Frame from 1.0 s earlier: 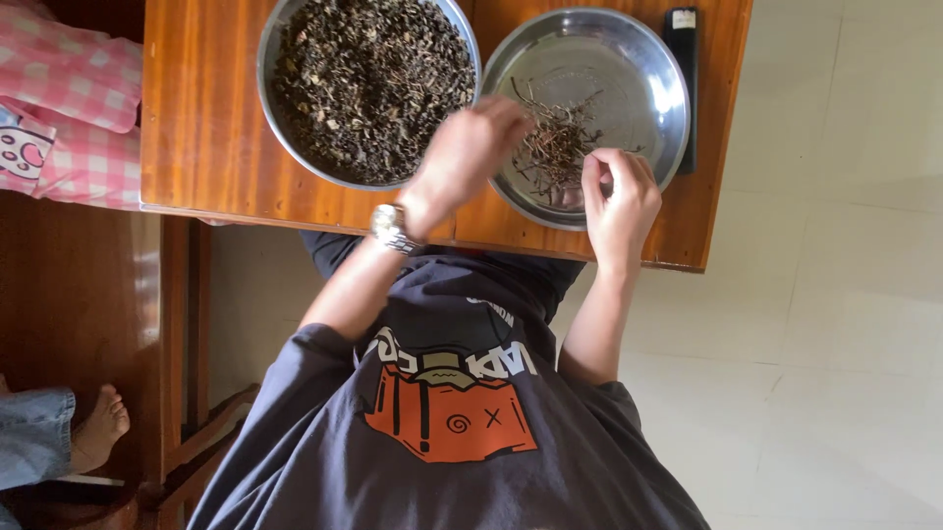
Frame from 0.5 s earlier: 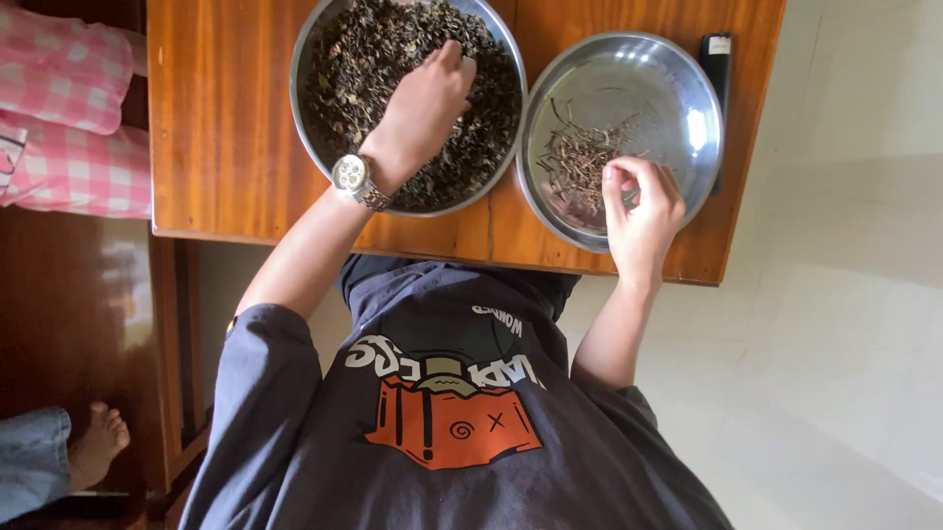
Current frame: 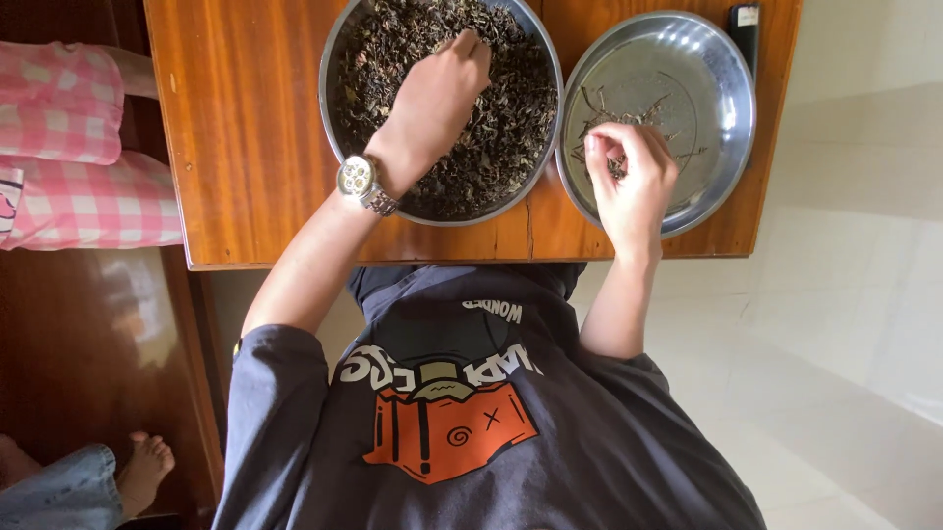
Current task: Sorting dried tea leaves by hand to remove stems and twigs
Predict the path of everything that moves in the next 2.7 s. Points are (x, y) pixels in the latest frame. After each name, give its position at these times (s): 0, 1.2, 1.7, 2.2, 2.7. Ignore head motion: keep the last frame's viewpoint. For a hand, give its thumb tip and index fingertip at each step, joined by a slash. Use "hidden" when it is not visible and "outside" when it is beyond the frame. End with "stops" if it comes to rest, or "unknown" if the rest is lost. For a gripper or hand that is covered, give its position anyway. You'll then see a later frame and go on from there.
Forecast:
dried tea sprig with stem: hidden (483, 110) (502, 143) (625, 119) hidden
left hand: (452, 75)/(479, 62) (485, 114)/(478, 117) (500, 155)/(499, 152) (466, 122)/(463, 123) (463, 114)/(471, 96)
right hand: (595, 134)/(594, 138) (619, 154)/(618, 152) (504, 149)/(513, 146) (626, 119)/(633, 124) (675, 133)/(674, 136)

